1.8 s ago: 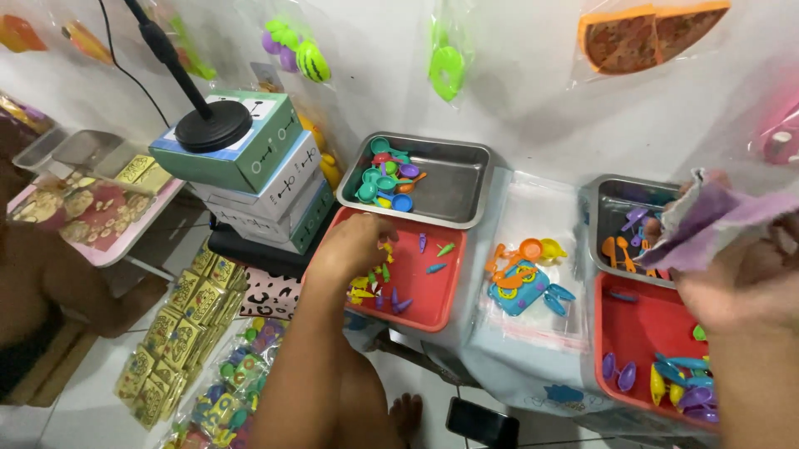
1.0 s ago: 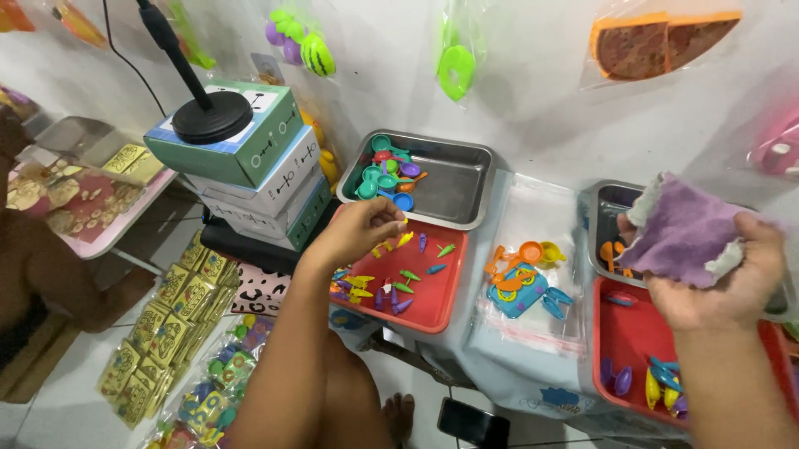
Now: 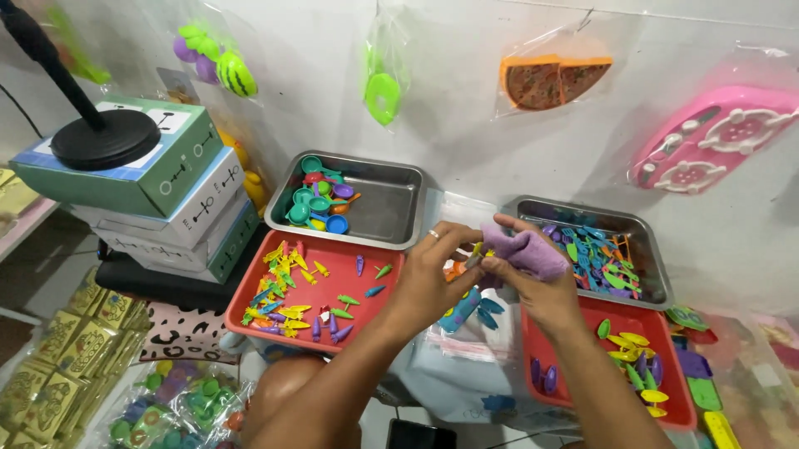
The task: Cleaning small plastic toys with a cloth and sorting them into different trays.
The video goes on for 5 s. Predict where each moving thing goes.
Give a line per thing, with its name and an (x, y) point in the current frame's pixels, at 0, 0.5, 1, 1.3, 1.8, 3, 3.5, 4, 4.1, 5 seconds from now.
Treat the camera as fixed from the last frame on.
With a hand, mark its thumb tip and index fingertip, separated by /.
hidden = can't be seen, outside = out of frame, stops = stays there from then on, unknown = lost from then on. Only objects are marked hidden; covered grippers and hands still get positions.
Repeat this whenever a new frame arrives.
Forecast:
purple and grey cloth: (526, 251) (528, 255) (532, 254) (533, 253) (511, 267) (477, 270) (494, 278) (497, 286) (502, 286) (530, 262)
small yellow plastic toy: (482, 252) (484, 263) (491, 269) (493, 268) (484, 269) hidden (479, 242) (485, 242) (488, 243) (484, 257)
left hand: (480, 266)/(484, 235) (488, 276)/(478, 258) (488, 263)/(483, 253) (490, 258)/(479, 240) (480, 251)/(480, 251) (461, 242)/(466, 239) (475, 250)/(481, 232) (478, 257)/(473, 224) (479, 258)/(472, 224) (478, 258)/(482, 239)
right hand: (471, 265)/(488, 219) (487, 269)/(498, 231) (486, 272)/(502, 252) (491, 269)/(502, 263) (497, 263)/(491, 253) (486, 262)/(468, 244) (498, 261)/(481, 254) (504, 260)/(487, 251) (505, 261)/(490, 255) (490, 257)/(499, 250)

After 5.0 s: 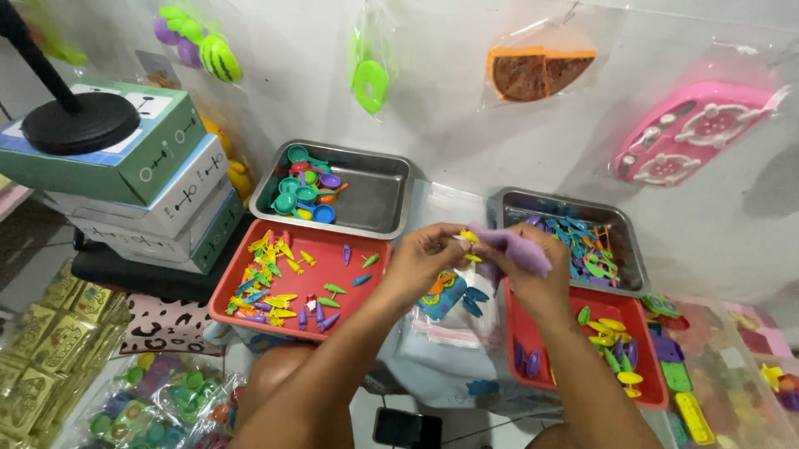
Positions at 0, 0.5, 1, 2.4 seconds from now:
purple and grey cloth: (516, 251) (584, 244) (505, 256) (488, 268)
small yellow plastic toy: (471, 246) (475, 262) hidden hidden
left hand: (465, 247)/(468, 229) (468, 271)/(470, 257) (480, 248)/(485, 245) (477, 277)/(476, 239)
right hand: (476, 246)/(486, 239) (567, 225)/(576, 231) (512, 250)/(518, 246) (510, 255)/(501, 235)

